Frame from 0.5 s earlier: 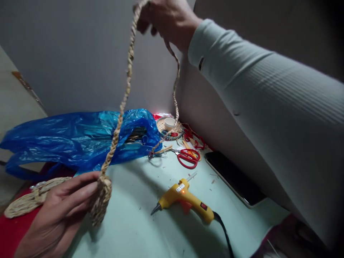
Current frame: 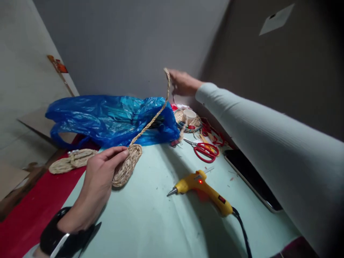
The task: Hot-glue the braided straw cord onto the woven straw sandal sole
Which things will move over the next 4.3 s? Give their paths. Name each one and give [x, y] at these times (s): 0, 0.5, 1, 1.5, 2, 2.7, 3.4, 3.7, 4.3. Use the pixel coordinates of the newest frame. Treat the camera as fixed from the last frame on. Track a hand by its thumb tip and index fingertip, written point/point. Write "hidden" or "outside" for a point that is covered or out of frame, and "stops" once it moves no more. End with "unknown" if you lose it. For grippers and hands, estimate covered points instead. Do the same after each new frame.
woven straw sandal sole: [126, 167] [131, 172] [151, 185] [154, 185] [165, 191] [174, 194] [154, 168] stops
braided straw cord: [167, 97] [166, 120] [230, 126] [231, 121] [176, 118] [178, 118] [161, 114] [163, 114] [165, 114]
yellow hot glue gun: [200, 188] [200, 188] [199, 186] [219, 150] [187, 140] [188, 143] [205, 154] [212, 158] [210, 157]
left hand: [134, 152]/[128, 148] [139, 157]/[134, 156] [156, 166]/[154, 165] [157, 169]/[157, 170] [161, 181]/[171, 183] [161, 186]/[174, 185] [144, 169]/[155, 165] stops

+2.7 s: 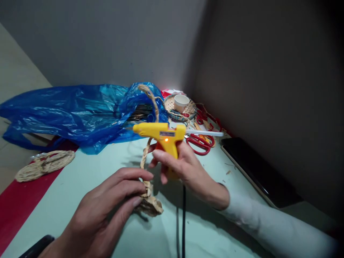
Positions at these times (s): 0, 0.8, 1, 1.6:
woven straw sandal sole: [148, 204] [120, 173] stops
braided straw cord: [155, 104] [128, 99] [130, 100] [133, 99]
yellow hot glue gun: [166, 137] [188, 155] [199, 163] [195, 162]
left hand: [133, 194]/[148, 193] [107, 176]/[121, 170] [106, 176]/[120, 168] [103, 176]/[119, 170]

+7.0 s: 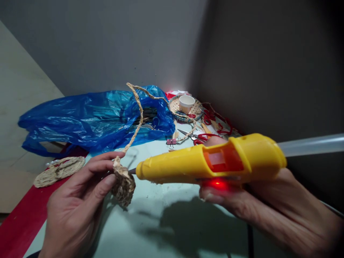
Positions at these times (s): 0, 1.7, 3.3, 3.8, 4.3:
woven straw sandal sole: [124, 185] [121, 188] [123, 192] stops
yellow hot glue gun: [215, 162] hidden [217, 177] stops
left hand: [113, 175]/[113, 169] [113, 170]/[114, 164] [116, 171]/[115, 162] [119, 171]/[117, 162] [121, 169]/[118, 159]

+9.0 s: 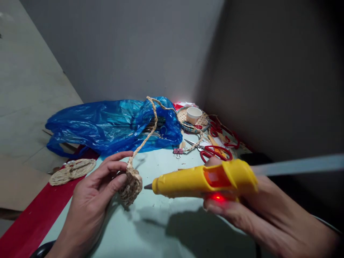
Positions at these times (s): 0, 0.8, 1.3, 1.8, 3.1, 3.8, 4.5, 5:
woven straw sandal sole: [131, 188] [131, 223] [147, 235] [140, 221] [134, 216] [133, 218] [147, 229] [150, 231]
braided straw cord: [155, 113] [164, 123] [180, 134] [268, 123] [250, 216] [263, 197] [225, 229] [230, 225]
left hand: [129, 170]/[129, 172] [137, 191]/[142, 184] [155, 204]/[157, 197] [151, 187]/[151, 177] [147, 184]/[147, 177] [147, 188]/[146, 177] [149, 186]/[150, 178] [153, 191]/[152, 186]

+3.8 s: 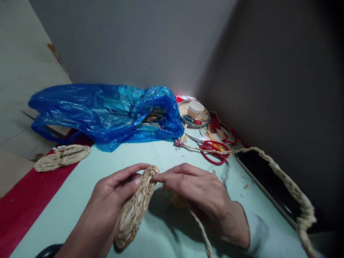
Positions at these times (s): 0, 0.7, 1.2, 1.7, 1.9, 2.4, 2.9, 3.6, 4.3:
woven straw sandal sole: [136, 206] [152, 217] [155, 219] [158, 219] [162, 220] [164, 227] [166, 242] [159, 233] [145, 181]
braided straw cord: [290, 186] [237, 217] [242, 213] [240, 213] [258, 212] [271, 182] [193, 137] [139, 128] [156, 113]
left hand: [152, 177]/[149, 166] [154, 175]/[153, 167] [158, 180]/[156, 175] [157, 178]/[154, 172] [158, 180]/[155, 171] [158, 182]/[156, 182] [163, 188]/[159, 189] [159, 178]/[150, 170] [135, 157]/[129, 157]
right hand: [173, 200]/[155, 192] [172, 178]/[167, 180] [172, 178]/[169, 181] [171, 179]/[169, 182] [173, 178]/[174, 175] [181, 175]/[178, 170] [181, 141]/[183, 146] [141, 136]/[143, 137] [194, 141]/[199, 150]

